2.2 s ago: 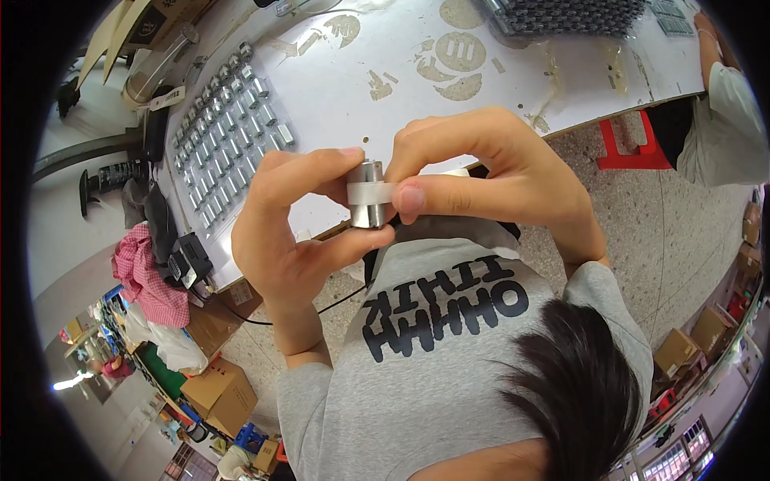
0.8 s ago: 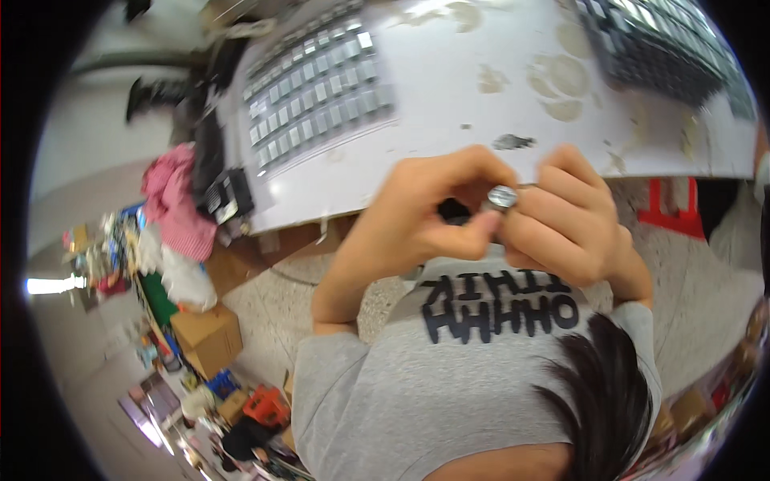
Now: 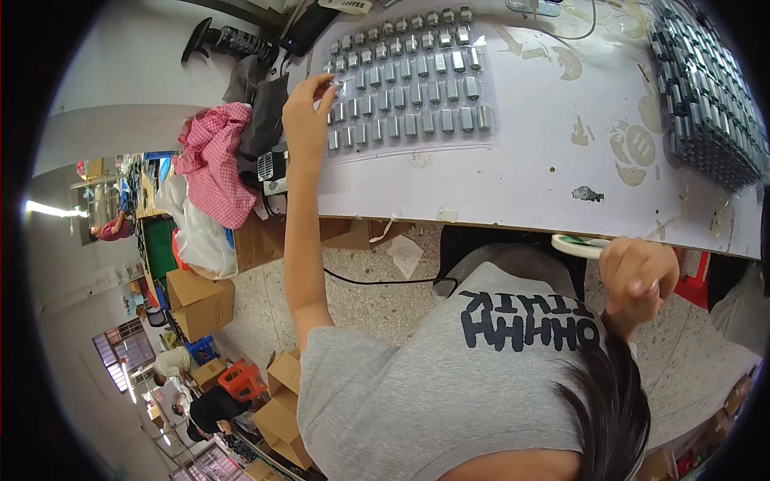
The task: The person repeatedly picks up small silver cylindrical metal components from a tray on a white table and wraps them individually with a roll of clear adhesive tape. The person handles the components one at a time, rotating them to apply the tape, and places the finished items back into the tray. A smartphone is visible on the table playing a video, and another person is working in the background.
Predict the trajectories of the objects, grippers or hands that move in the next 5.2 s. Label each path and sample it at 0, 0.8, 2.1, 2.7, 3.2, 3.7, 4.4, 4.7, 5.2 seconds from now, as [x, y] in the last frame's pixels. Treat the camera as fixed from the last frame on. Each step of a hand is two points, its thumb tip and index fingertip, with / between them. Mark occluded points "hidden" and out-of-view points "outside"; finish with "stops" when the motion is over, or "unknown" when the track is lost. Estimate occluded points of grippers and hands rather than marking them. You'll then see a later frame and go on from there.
small silver cylindrical motor: hidden [358, 75] [587, 226] [595, 244] [595, 241] [605, 234] [575, 218] [565, 193] [655, 210]
roll of adhesive tape: [584, 247] [580, 252] hidden hidden hidden hidden [638, 228] [650, 241] [664, 258]
left hand: [337, 89]/[332, 79] [359, 82]/[356, 71] [580, 259]/[587, 181] [584, 271]/[598, 203] [583, 267]/[603, 200] [582, 260]/[613, 207] [569, 259]/[558, 178] [577, 223]/[555, 156] [652, 232]/[654, 181]
right hand: [648, 291]/[630, 290] [620, 311]/[634, 256] [602, 256]/[603, 256] [606, 274]/[616, 271] [603, 267]/[617, 267] [596, 264]/[622, 263] [629, 239]/[609, 249] [629, 224]/[612, 230] [662, 234]/[651, 230]

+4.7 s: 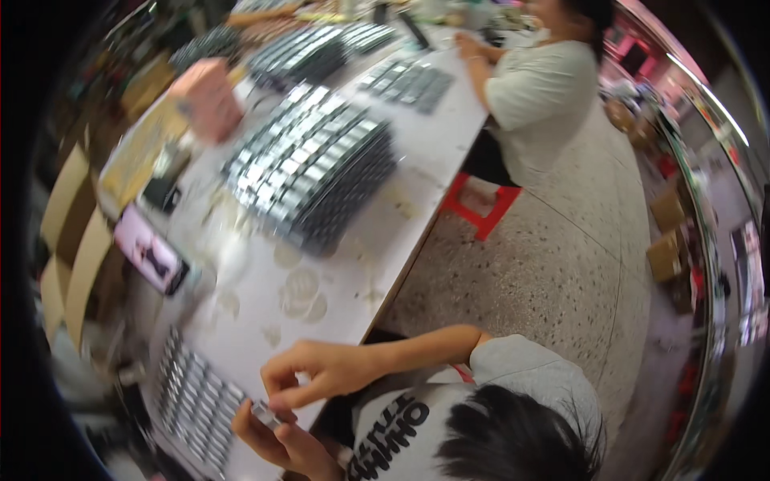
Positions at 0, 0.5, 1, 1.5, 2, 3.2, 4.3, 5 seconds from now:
small silver cylindrical motor: [266, 415] [302, 359] [311, 355] [325, 355] [320, 364] hidden [265, 368] [266, 368]
roll of adhesive tape: [314, 381] [352, 354] hidden hidden hidden [281, 335] [271, 345] [271, 346]
left hand: [278, 426]/[250, 400] [308, 376]/[290, 340] [308, 370]/[289, 356] [339, 373]/[311, 352] [335, 366]/[303, 349] [287, 372]/[239, 360] [292, 371]/[242, 353] [284, 368]/[241, 354]
right hand: [283, 405]/[296, 403] [316, 367]/[325, 357] [310, 371]/[307, 353] [320, 379]/[331, 363] [323, 360]/[326, 363] [111, 252]/[112, 182] [129, 232]/[138, 151] [155, 235]/[143, 163]

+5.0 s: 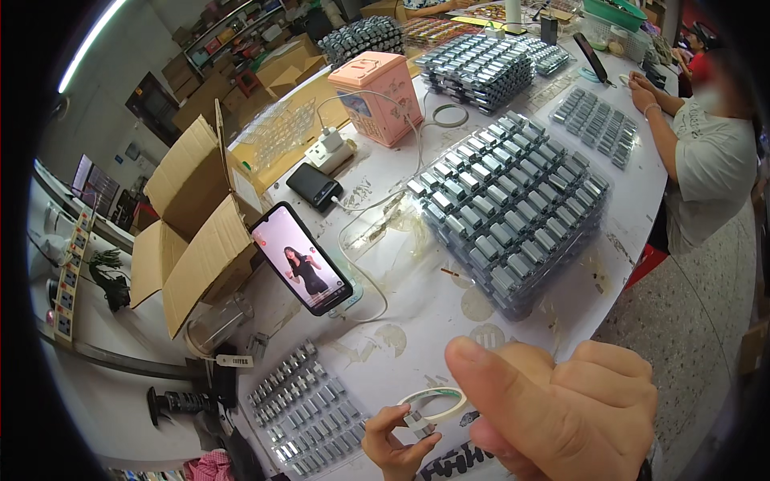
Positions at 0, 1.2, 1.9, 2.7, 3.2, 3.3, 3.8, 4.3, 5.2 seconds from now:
small silver cylindrical motor: [420, 424] [421, 423] [423, 419] [423, 416] [419, 418] [418, 420] [411, 432] outside outside
roll of adhesive tape: [432, 404] [430, 406] [434, 405] [437, 407] [434, 408] [445, 398] [455, 442] outside outside
left hand: [439, 427]/[395, 407] [447, 429]/[402, 407] [442, 426]/[406, 401] [446, 420]/[405, 400] [443, 420]/[402, 403] [431, 417]/[389, 394] [425, 435]/[395, 428] outside outside
right hand: [460, 442]/[465, 364] [443, 469]/[430, 357] outside/[427, 392] outside/[484, 374] [452, 454]/[447, 401] [412, 464]/[392, 427] [434, 453]/[420, 424] outside outside

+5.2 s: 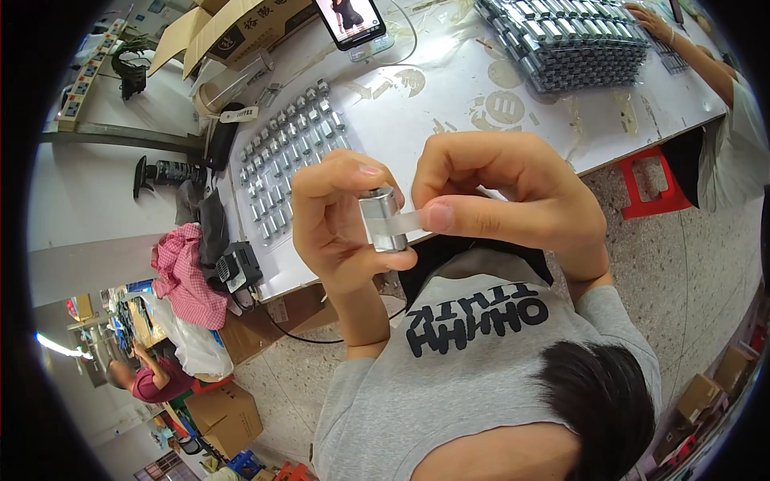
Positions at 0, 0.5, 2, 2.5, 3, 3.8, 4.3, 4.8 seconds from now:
small silver cylindrical motor: [383, 219] [387, 213] [452, 163] [457, 166] [338, 146] [436, 131] [265, 141] [325, 139]
roll of adhesive tape: [493, 198] [519, 233] [570, 208] [544, 225] [524, 159] [709, 172] [665, 180] [665, 128]
left hand: [434, 285]/[357, 175] [425, 234]/[353, 171] [449, 189]/[454, 138] [450, 187]/[451, 145] [347, 159]/[322, 134] [438, 145]/[424, 116] [278, 147]/[253, 137] [337, 147]/[311, 129]
right hand: [430, 224]/[433, 224] [428, 215]/[437, 204] [441, 164]/[459, 177] [475, 190]/[488, 199] [515, 162]/[504, 155] [693, 138]/[704, 142] [708, 181]/[690, 168] [667, 131]/[669, 134]

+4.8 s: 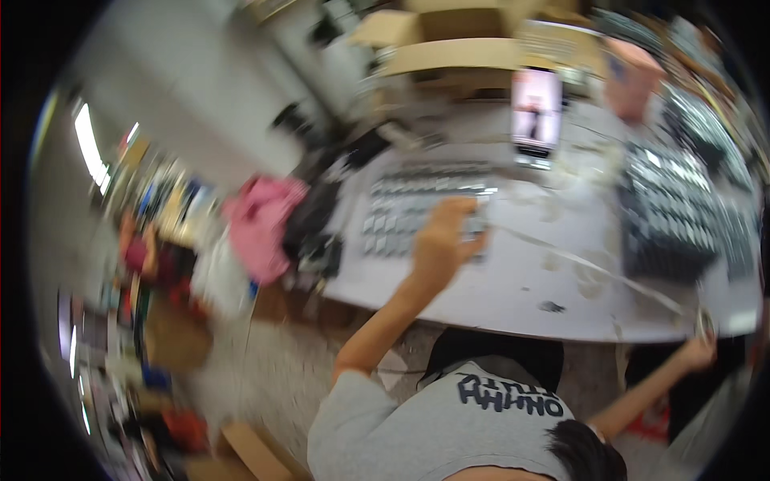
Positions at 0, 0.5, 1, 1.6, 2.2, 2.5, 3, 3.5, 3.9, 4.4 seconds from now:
small silver cylindrical motor: [479, 219] [510, 249] [535, 297] [528, 285] [527, 278] [527, 279] [532, 291] [534, 301] [530, 296] [525, 290]
roll of adhesive tape: [705, 329] [703, 312] stops
left hand: [481, 230]/[476, 205] [515, 258]/[506, 231] [517, 304]/[537, 273] [511, 290]/[536, 265] [510, 279]/[535, 264] [511, 286]/[535, 263] [523, 296]/[547, 272] [524, 304]/[551, 278] [520, 298]/[550, 277] [517, 288]/[538, 273]
right hand: [705, 333]/[706, 335] [669, 268]/[675, 254] [567, 300]/[556, 272] [540, 313]/[543, 306] [554, 297]/[553, 299] [555, 299]/[552, 293] [547, 315]/[556, 287] [557, 315]/[545, 304] [550, 307]/[544, 300] [547, 304]/[549, 297]

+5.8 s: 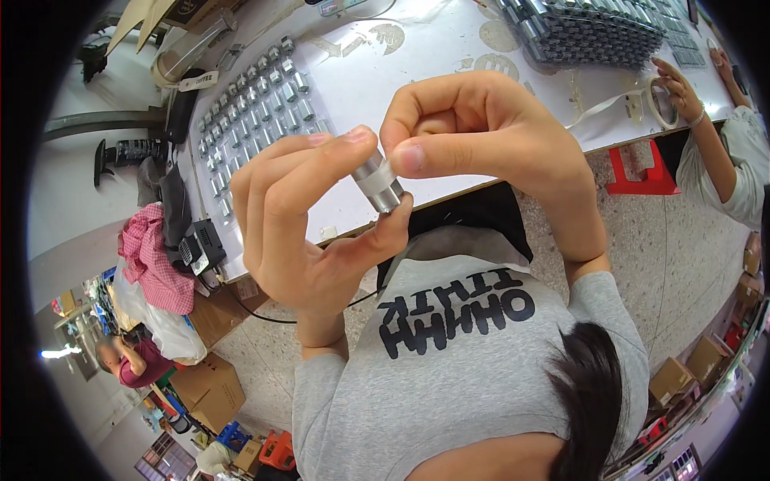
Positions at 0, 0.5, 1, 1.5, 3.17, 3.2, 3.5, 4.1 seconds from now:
small silver cylindrical motor: [377, 180] [414, 216] [445, 134] [457, 173] [475, 216] [482, 213] [515, 176] [475, 138]
left hand: [405, 181]/[362, 143] [432, 257]/[360, 149] [455, 160]/[444, 104] [470, 198]/[455, 138] [496, 238]/[441, 159] [502, 241]/[447, 156] [523, 207]/[475, 121] [463, 159]/[471, 110]
right hand: [399, 166]/[396, 166] [455, 223]/[427, 225] [447, 163]/[488, 149] [501, 181]/[496, 177] [513, 210]/[495, 213] [521, 208]/[500, 213] [559, 176]/[522, 190] [494, 156]/[502, 148]

